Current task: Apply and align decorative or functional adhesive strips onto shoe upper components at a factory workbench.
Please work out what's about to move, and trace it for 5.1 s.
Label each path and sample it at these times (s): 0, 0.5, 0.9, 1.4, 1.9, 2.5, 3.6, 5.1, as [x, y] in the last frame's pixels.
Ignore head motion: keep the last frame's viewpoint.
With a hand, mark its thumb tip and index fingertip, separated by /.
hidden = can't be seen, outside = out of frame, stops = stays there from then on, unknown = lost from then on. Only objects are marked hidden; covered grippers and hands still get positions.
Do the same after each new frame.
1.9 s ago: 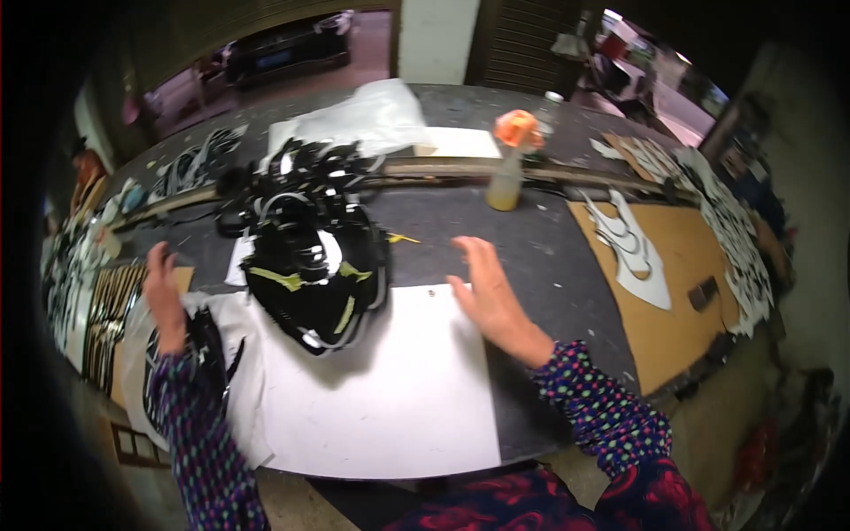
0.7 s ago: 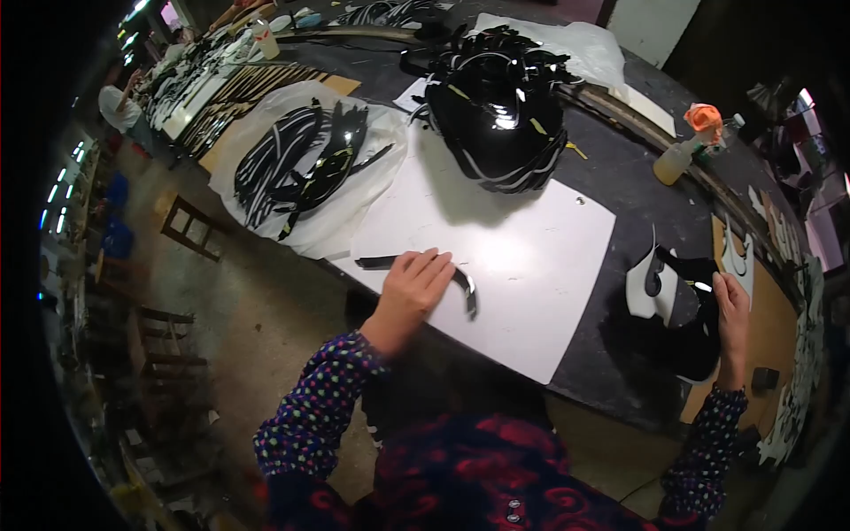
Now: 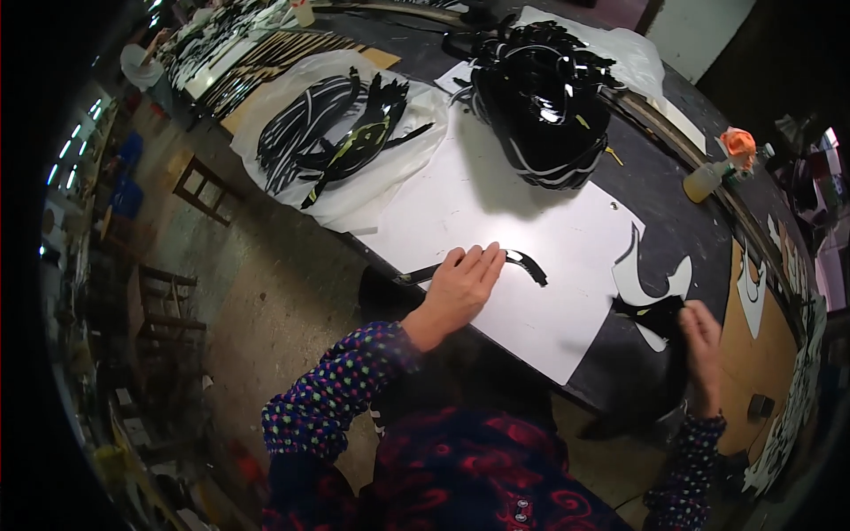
curved glossy black strip: [478, 258] [459, 260] [469, 267] [460, 271] [447, 262] [436, 280] stops
glossy black shoe upper: [668, 378] [622, 361] [617, 356] [635, 348] [603, 329] [592, 338] [589, 344] [585, 348]
left hand: [480, 276]/[495, 251] [454, 276]/[463, 276] [480, 280]/[473, 258] [457, 278]/[469, 278] [451, 269]/[459, 271] [478, 300]/[499, 291] [486, 308]/[506, 295] [482, 307]/[505, 296]
right hand: [682, 311]/[677, 315] [602, 320]/[608, 309] [595, 308]/[599, 295] [608, 309]/[610, 303] [564, 292]/[570, 291] [566, 282]/[570, 280] [554, 293]/[562, 296] [547, 294]/[555, 296]

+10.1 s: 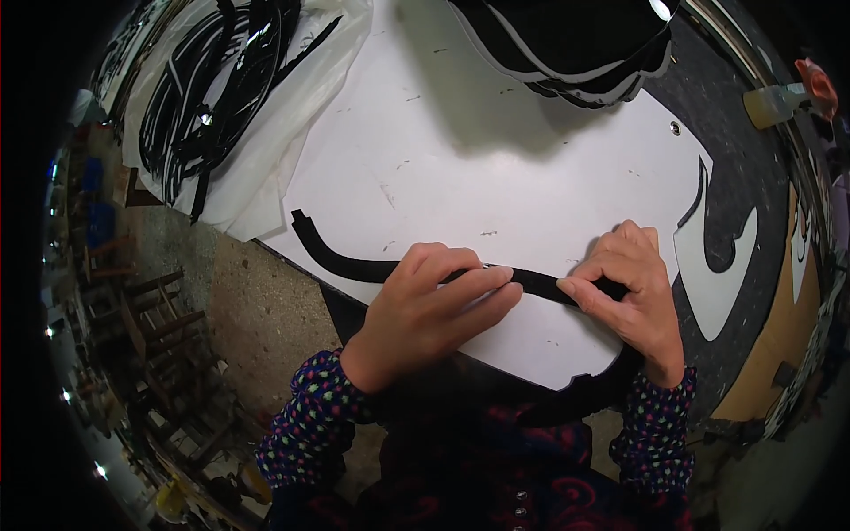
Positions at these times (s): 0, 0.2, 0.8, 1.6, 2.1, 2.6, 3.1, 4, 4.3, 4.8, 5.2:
curved glossy black strip: [394, 272] [395, 272] [399, 270] [413, 267] [399, 264] [410, 268] [437, 253] [414, 258] [412, 260] [425, 256] [438, 245]
glossy black shoe upper: [622, 372] [622, 372] [624, 371] [620, 357] [616, 354] [620, 365] [625, 340] [619, 356] [620, 360] [616, 349] [617, 338]
left hand: [480, 306]/[511, 291] [480, 304]/[508, 289] [486, 305]/[508, 289] [489, 296]/[527, 259] [472, 295]/[513, 260] [478, 300]/[518, 267] [498, 295]/[541, 260] [481, 294]/[514, 268] [494, 290]/[519, 268] [498, 290]/[517, 267] [511, 289]/[535, 259]
right hand: [566, 286]/[580, 289] [565, 287]/[582, 289] [566, 287]/[582, 289] [564, 283]/[577, 282] [558, 280]/[578, 280] [562, 283]/[582, 286] [572, 271]/[593, 272] [566, 266]/[582, 269] [567, 270]/[582, 276] [566, 263]/[581, 269] [568, 249]/[582, 255]

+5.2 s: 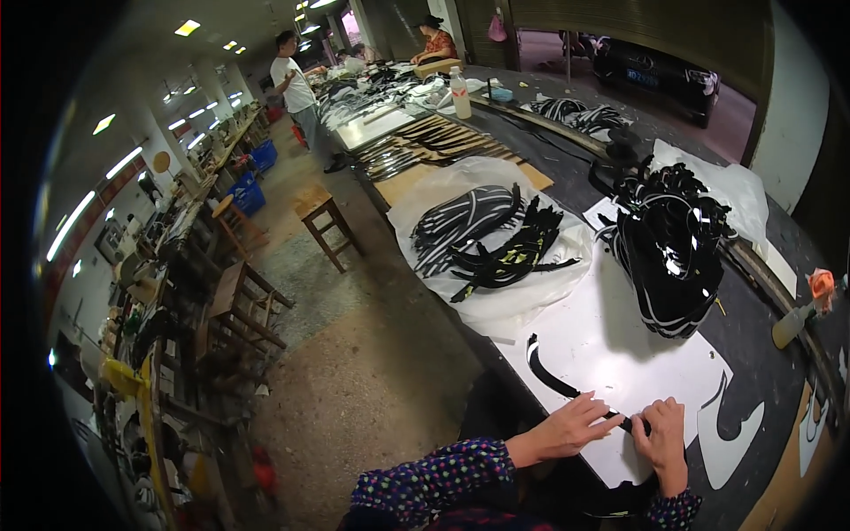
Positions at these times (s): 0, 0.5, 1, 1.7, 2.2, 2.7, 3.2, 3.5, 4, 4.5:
curved glossy black strip: [572, 393] [572, 391] [572, 389] [573, 390] [573, 387] [580, 395] [604, 396] [613, 409] [590, 408] [612, 393]
glossy black shoe upper: [648, 487] [645, 488] [671, 433] [671, 433] [678, 450] [664, 470] [665, 484] [689, 493] [699, 469] [691, 452]
left hand: [599, 431]/[620, 413] [604, 445]/[622, 419] [603, 437]/[614, 414] [598, 421]/[602, 402] [601, 413]/[609, 396] [598, 405]/[608, 396] [611, 391]/[626, 384] [620, 416]/[627, 404] [606, 432]/[607, 418] [603, 420]/[612, 433]
right hand: [636, 420]/[643, 424] [644, 429]/[650, 410] [636, 379]/[637, 351] [626, 372]/[629, 352] [645, 418]/[648, 402] [629, 426]/[631, 406] [633, 435]/[627, 424] [646, 442]/[635, 427] [643, 448]/[632, 432] [639, 433]/[637, 404]

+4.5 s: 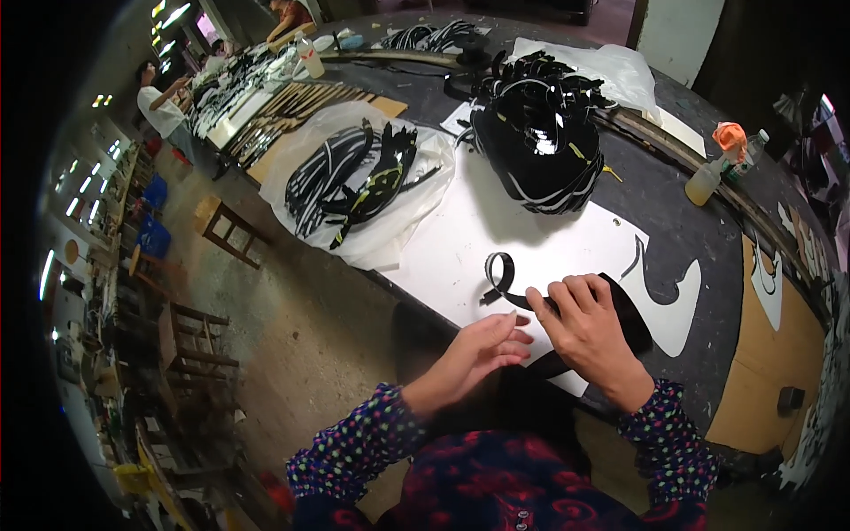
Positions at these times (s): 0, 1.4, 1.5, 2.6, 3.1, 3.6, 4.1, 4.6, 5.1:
curved glossy black strip: [505, 285] [477, 275] [484, 278] [474, 276] [474, 89] hidden hidden hidden hidden
glossy black shoe upper: [622, 325] [570, 330] [566, 338] [578, 348] [546, 227] [541, 169] stops
white plastic bag with black strips: [353, 179] [353, 179] [353, 179] [353, 179] [353, 179] [353, 179] [353, 179] [368, 185] [374, 198]
left hand: [506, 314]/[526, 326] [521, 287]/[531, 293] [518, 287]/[527, 294] [492, 350]/[473, 308] [455, 87]/[445, 65] [420, 157]/[411, 137] [380, 197]/[375, 186] [286, 138]/[284, 138] [358, 144]/[360, 148]
right hand: [551, 318]/[536, 289] [544, 296]/[553, 296] [541, 294]/[550, 295] [545, 311]/[552, 294] [551, 153]/[555, 156] [621, 231]/[636, 198] [579, 336]/[580, 320] [616, 360]/[615, 337] [624, 367]/[624, 344]

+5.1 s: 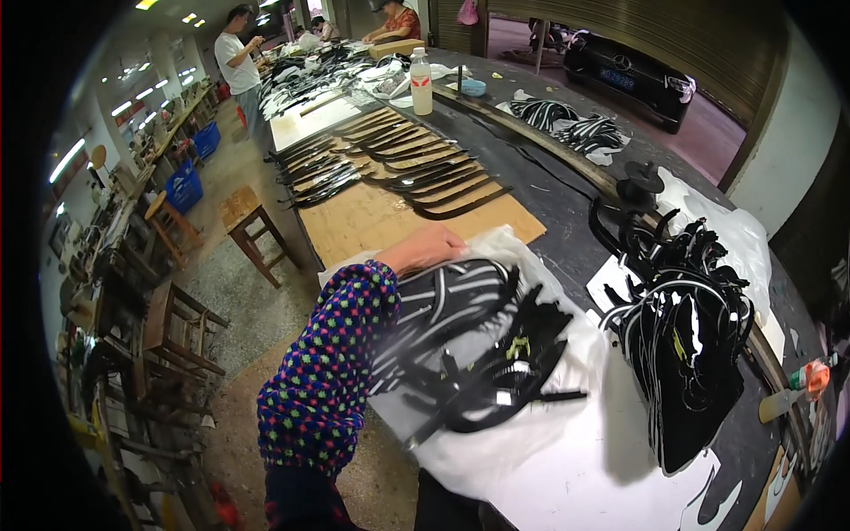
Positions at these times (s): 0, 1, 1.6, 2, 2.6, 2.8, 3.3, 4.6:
shoe upper with white backing: [704, 524] [704, 524] [704, 524] [704, 524] [704, 524] [704, 524] [704, 524] outside
small bunch of black strips: [445, 196] [445, 196] [455, 191] [464, 194] [681, 477] [622, 499] [579, 441] [577, 449]
curved glossy black strip: hidden hidden hidden hidden hidden hidden [555, 435] [546, 495]
left hand: [461, 250]/[460, 251] [446, 218]/[427, 208] [393, 207]/[384, 197] [410, 206]/[400, 195] [546, 429]/[540, 379] [536, 476]/[532, 428] [527, 423]/[512, 369] outside/[601, 528]
right hand: outside outside outside outside outside outside outside/[669, 527] outside/[663, 521]

